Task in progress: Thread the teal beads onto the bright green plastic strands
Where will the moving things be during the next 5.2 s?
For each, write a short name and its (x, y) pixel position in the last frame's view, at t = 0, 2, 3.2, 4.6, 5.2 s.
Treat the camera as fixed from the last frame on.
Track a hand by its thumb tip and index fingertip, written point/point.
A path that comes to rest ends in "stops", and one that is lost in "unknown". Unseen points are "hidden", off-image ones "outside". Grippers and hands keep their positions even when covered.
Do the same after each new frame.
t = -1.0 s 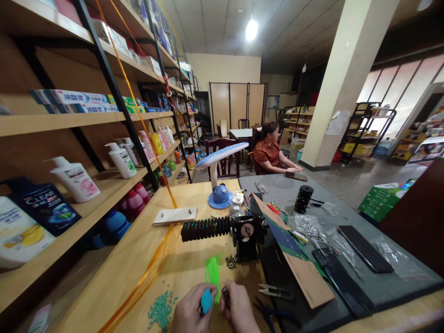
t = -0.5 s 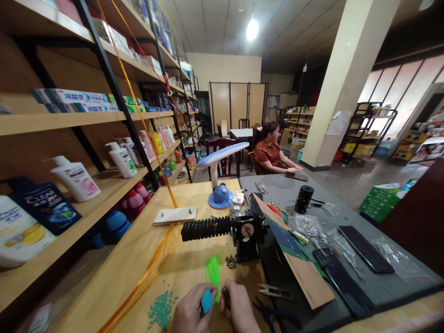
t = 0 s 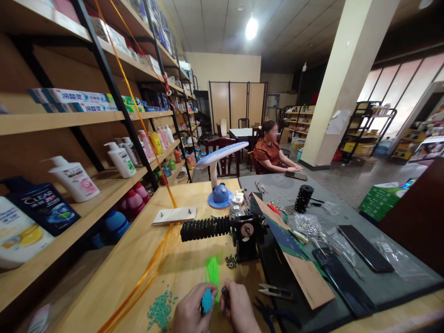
small tool with teal flower-shaped end: (207, 301) hidden (190, 287) (193, 299) (190, 300)
small dark glue bottle: (225, 294) hidden hidden (252, 266) (252, 266)
right hand: (226, 272)/(222, 307) (221, 287)/(211, 280) (219, 291)/(210, 283) (213, 295)/(210, 294) (206, 301)/(203, 300)

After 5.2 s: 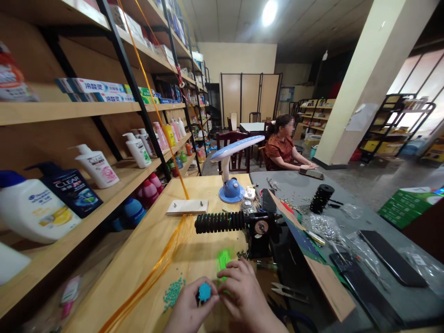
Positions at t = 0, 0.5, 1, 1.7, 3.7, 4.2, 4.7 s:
small tool with teal flower-shaped end: (205, 292) (199, 296) (189, 318) outside hidden hidden outside
left hand: (219, 295)/(214, 299) (213, 294)/(211, 299) (200, 314)/(201, 320) (188, 325)/(189, 331) unknown
right hand: (220, 295)/(217, 293) (221, 299)/(217, 296) (214, 312)/(209, 307) (197, 320)/(196, 321) (171, 305)/(166, 300) (159, 307)/(162, 303) outside

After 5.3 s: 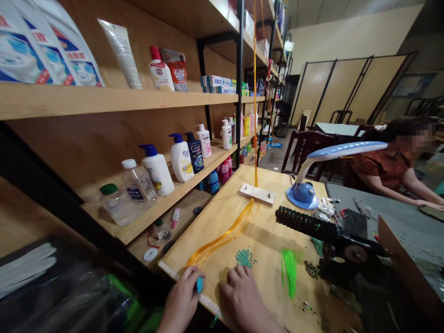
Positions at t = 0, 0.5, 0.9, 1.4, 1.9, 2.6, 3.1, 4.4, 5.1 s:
small tool with teal flower-shaped end: (199, 285) (197, 300) (197, 313) (180, 303) (228, 289) (279, 274) (282, 273) (289, 283) (290, 273)
small dark glue bottle: (343, 299) (343, 299) (343, 299) (343, 299) (343, 299) (343, 299) (343, 299) hidden (318, 293)
left hand: (194, 286)/(205, 280) (187, 306)/(203, 299) (195, 309)/(204, 313) (191, 295)/(191, 296) unknown
right hand: (222, 291)/(225, 291) (222, 292)/(224, 291) (211, 307)/(212, 303) (216, 314)/(213, 309) outside/(281, 326) outside (313, 304)/(304, 317) (360, 309)/(340, 296) (331, 281)/(309, 298)

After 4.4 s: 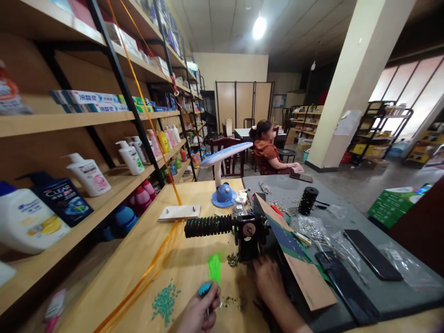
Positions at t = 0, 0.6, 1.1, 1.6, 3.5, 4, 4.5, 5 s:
small tool with teal flower-shaped end: (205, 290) (205, 278) (208, 272) (208, 270) (209, 270) (210, 273) (212, 277) (208, 282)
small dark glue bottle: hidden (228, 279) (228, 275) hidden hidden hidden hidden (259, 273)
left hand: (215, 285)/(216, 291) (215, 269)/(217, 279) (220, 264)/(219, 273) (220, 262)/(216, 268) (221, 262)/(217, 273) (220, 266)/(224, 273) (221, 273)/(223, 280) (220, 279)/(224, 284)
right hand: (262, 267)/(254, 265) (232, 263)/(224, 289) (229, 259)/(224, 278) unknown

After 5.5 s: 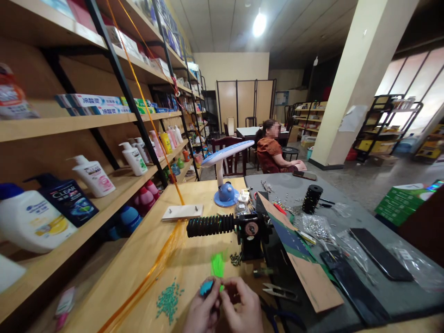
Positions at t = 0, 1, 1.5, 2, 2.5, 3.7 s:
small tool with teal flower-shaped end: (206, 289) (199, 291) outside outside outside (176, 298)
single bright green plastic strand: (221, 288) (217, 290) outside outside outside (195, 301)
left hand: (220, 282)/(219, 285) (211, 284)/(212, 290) outside outside outside (191, 291)/(192, 289)
right hand: (223, 292)/(220, 289) (223, 293)/(221, 288) outside outside outside (196, 294)/(202, 304)

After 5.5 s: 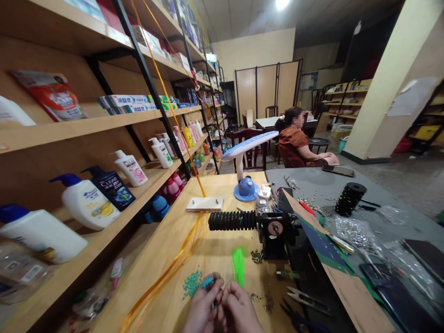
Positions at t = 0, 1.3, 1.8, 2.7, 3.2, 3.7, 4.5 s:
small tool with teal flower-shaped end: (207, 282) (206, 284) (200, 280) (193, 278) (194, 276) (194, 273) (197, 270)
single bright green plastic strand: (223, 289) (220, 292) (212, 290) (207, 281) hidden hidden hidden
left hand: (222, 280)/(219, 281) (221, 281)/(218, 278) (212, 276)/(209, 278) (205, 273)/(204, 274) (206, 271)/(205, 274) (208, 270)/(205, 273) (211, 267)/(207, 269)
right hand: (220, 290)/(221, 299) (222, 287)/(221, 298) (212, 287)/(217, 296) (210, 287)/(209, 286) (212, 285)/(210, 289) (211, 282)/(210, 287) (217, 281)/(214, 280)

